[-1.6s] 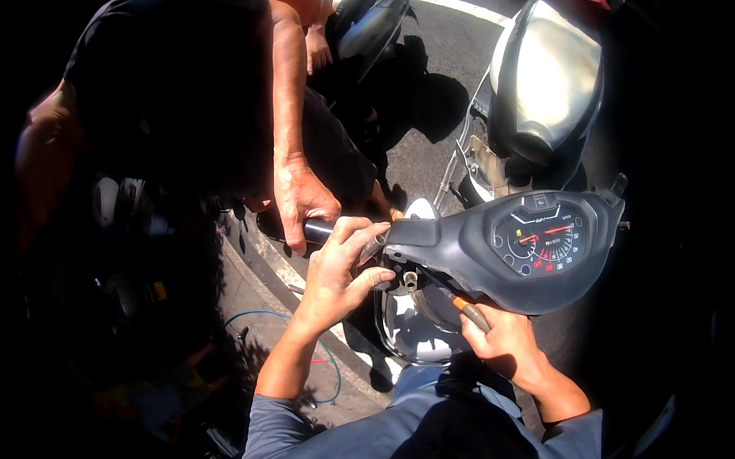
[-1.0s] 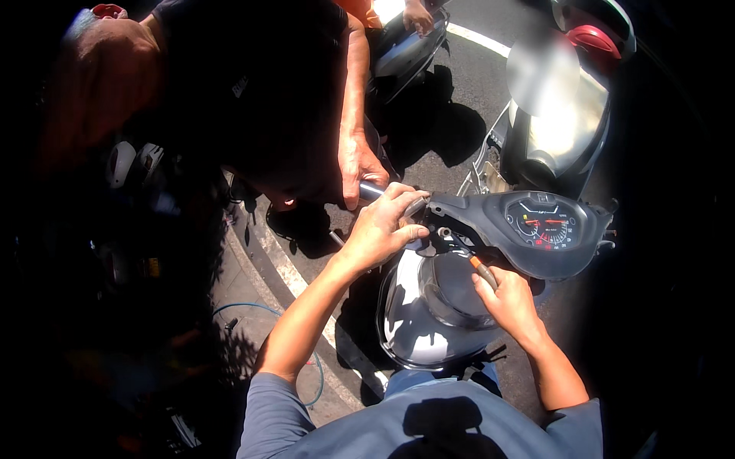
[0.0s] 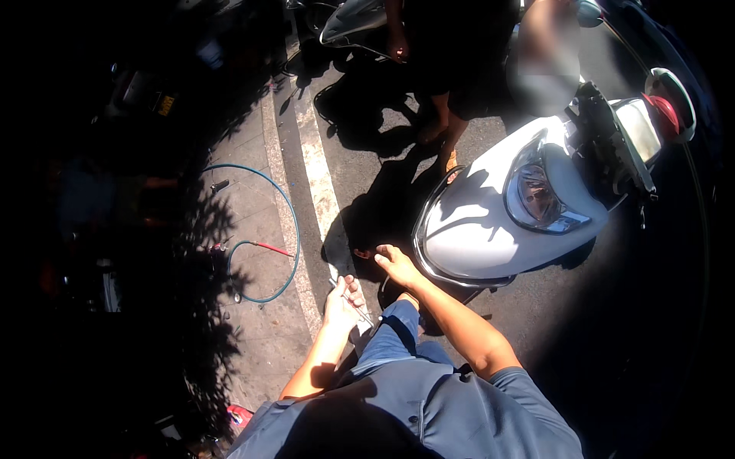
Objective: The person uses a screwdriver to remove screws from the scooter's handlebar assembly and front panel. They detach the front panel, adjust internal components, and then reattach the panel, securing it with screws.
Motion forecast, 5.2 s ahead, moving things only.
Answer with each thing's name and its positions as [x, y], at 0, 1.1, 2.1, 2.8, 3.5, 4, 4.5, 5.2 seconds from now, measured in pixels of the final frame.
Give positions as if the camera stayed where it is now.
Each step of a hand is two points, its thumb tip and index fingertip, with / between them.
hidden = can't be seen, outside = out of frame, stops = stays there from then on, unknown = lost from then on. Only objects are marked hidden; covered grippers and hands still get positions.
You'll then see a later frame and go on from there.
metal T-handle screwdriver: [354, 303] [614, 98] [603, 83] [619, 84] [620, 74] [621, 72] [613, 72] [605, 76]
left hand: [336, 276]/[348, 278] [598, 95]/[614, 104] [557, 97]/[552, 99] [619, 103]/[610, 80] [613, 78]/[610, 67] [613, 80]/[612, 70] [611, 77]/[608, 75] [610, 91]/[604, 95]
right hand: [379, 263]/[381, 255] [627, 96]/[626, 90] [623, 79]/[607, 76] [621, 73]/[610, 62] [629, 70]/[618, 55] [627, 67]/[609, 50] [630, 65]/[615, 63] [616, 75]/[607, 64]

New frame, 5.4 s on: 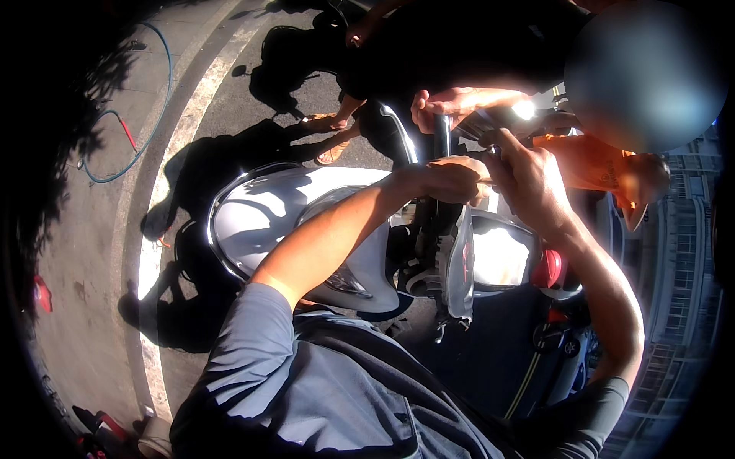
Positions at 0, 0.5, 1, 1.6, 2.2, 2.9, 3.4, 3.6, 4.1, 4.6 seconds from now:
metal T-handle screwdriver: [487, 181] [483, 174] [458, 179] [481, 185] [466, 181] [477, 173] [456, 179] [461, 184] [470, 180] [458, 178]
left hand: [482, 192]/[474, 199] [477, 191]/[482, 182] [435, 166]/[426, 162] [435, 170]/[429, 179] [425, 165]/[428, 170] [425, 161]/[420, 172] stops
right hand: [490, 159]/[488, 145] [491, 180]/[489, 174] [485, 185]/[486, 180] [494, 181]/[503, 182] [477, 194]/[480, 187] [482, 162]/[495, 165] [474, 197]/[479, 185] [466, 192]/[474, 181] [481, 162]/[499, 173] [476, 188]/[480, 178]

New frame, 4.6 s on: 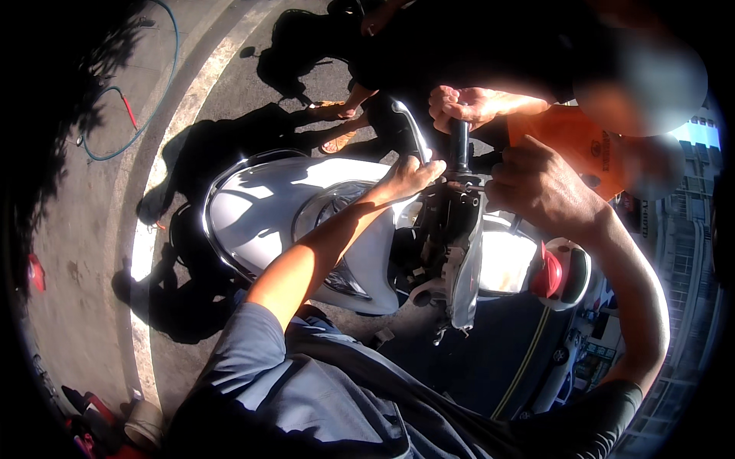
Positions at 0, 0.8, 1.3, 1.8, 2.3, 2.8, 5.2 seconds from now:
right hand: [496, 202]/[502, 192] [510, 189]/[501, 181] [495, 199]/[501, 190] [496, 166]/[513, 186] [496, 208]/[508, 203] [478, 209]/[489, 190] [476, 197]/[499, 200]

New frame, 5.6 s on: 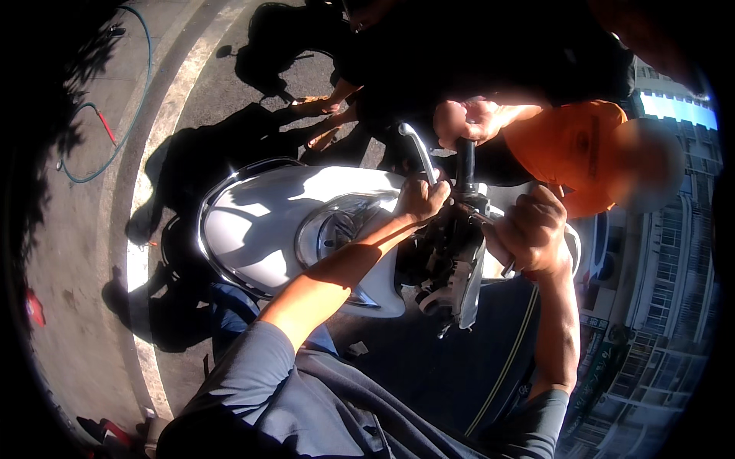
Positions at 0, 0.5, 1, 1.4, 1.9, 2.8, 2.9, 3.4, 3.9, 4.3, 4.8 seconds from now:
metal T-handle screwdriver: [481, 219] [483, 219] [484, 241] [485, 245] hidden hidden hidden hidden [549, 251] [415, 363] [266, 318]
left hand: [444, 183]/[437, 192] [442, 185]/[432, 196] [427, 189]/[422, 187] [526, 272]/[517, 180] [533, 242]/[532, 181] [490, 172]/[472, 187] [494, 165]/[477, 176] [539, 210]/[521, 174] [412, 156]/[406, 157] [423, 161]/[416, 152] [265, 324]/[259, 318]
right hand: [491, 222]/[508, 229] [489, 222]/[506, 229] [482, 218]/[485, 208] [472, 212]/[482, 201] [480, 215]/[490, 206] [472, 232]/[474, 217] [475, 232]/[476, 216] [473, 230]/[476, 216] [559, 239]/[565, 254] [415, 352]/[418, 363] [271, 332]/[274, 316]

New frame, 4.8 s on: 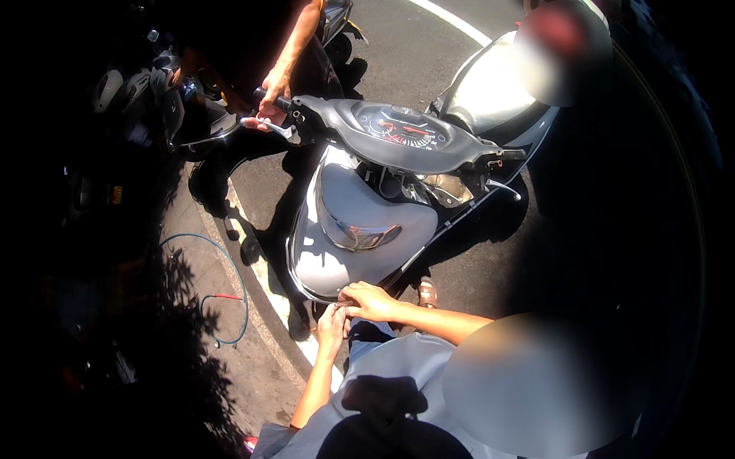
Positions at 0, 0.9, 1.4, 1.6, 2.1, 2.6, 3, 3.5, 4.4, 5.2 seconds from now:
metal T-handle screwdriver: [343, 304] [284, 325] hidden hidden hidden hidden hidden hidden hidden hidden
left hand: [344, 309]/[348, 308] [292, 332]/[286, 328] [306, 399]/[307, 398] [326, 437]/[329, 434] [467, 389]/[466, 383] [381, 453]/[381, 448] [293, 422]/[298, 421] [216, 337]/[218, 332] [386, 228]/[376, 202] [394, 248]/[392, 229]
right hand: [349, 311]/[349, 298] [377, 300]/[385, 294] [357, 310]/[361, 304] [314, 318]/[320, 314] [322, 345]/[323, 339] [293, 374]/[294, 366] [316, 360]/[319, 353] [382, 353]/[385, 353] [453, 241]/[456, 233] [484, 385]/[493, 378]

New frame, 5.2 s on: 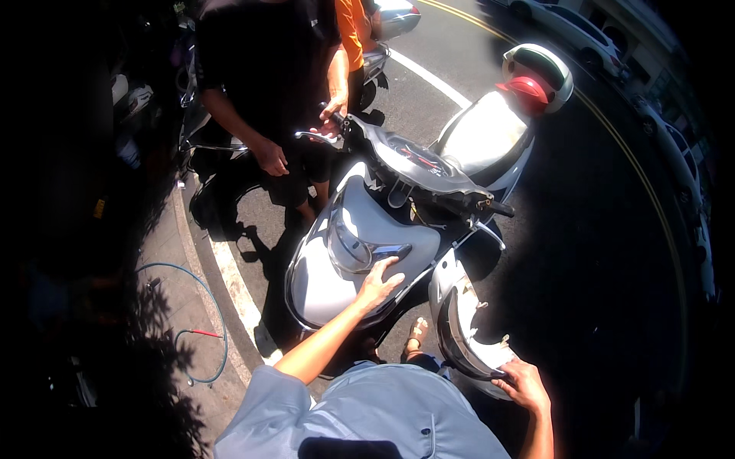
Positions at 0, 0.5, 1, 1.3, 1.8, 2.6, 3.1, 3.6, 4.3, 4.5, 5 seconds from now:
white handlebar front panel: [462, 327] [379, 290] [411, 268] [410, 265] [397, 259] [375, 265] [367, 261] [374, 269] [384, 260] stops
scooter handlebar assembly with speedometer: [413, 163] [413, 163] [413, 163] [395, 171] [401, 185] [409, 175] stops
left hand: [399, 273]/[394, 258] [269, 265]/[281, 235] [322, 275]/[310, 262] [323, 261]/[305, 267] [300, 254]/[302, 256] [271, 243]/[282, 248] [306, 174]/[307, 183] [371, 215]/[376, 214] [376, 217]/[380, 214] [377, 213]/[382, 214] [381, 217]/[391, 217]
right hand: [495, 380]/[502, 373] [452, 337]/[445, 331] [489, 281]/[484, 265] [482, 202]/[484, 202] [488, 178]/[486, 186] [386, 256]/[393, 261] [371, 253]/[378, 264] [374, 252]/[377, 250] [473, 215]/[463, 219] [472, 217]/[463, 222] [481, 194]/[479, 205]

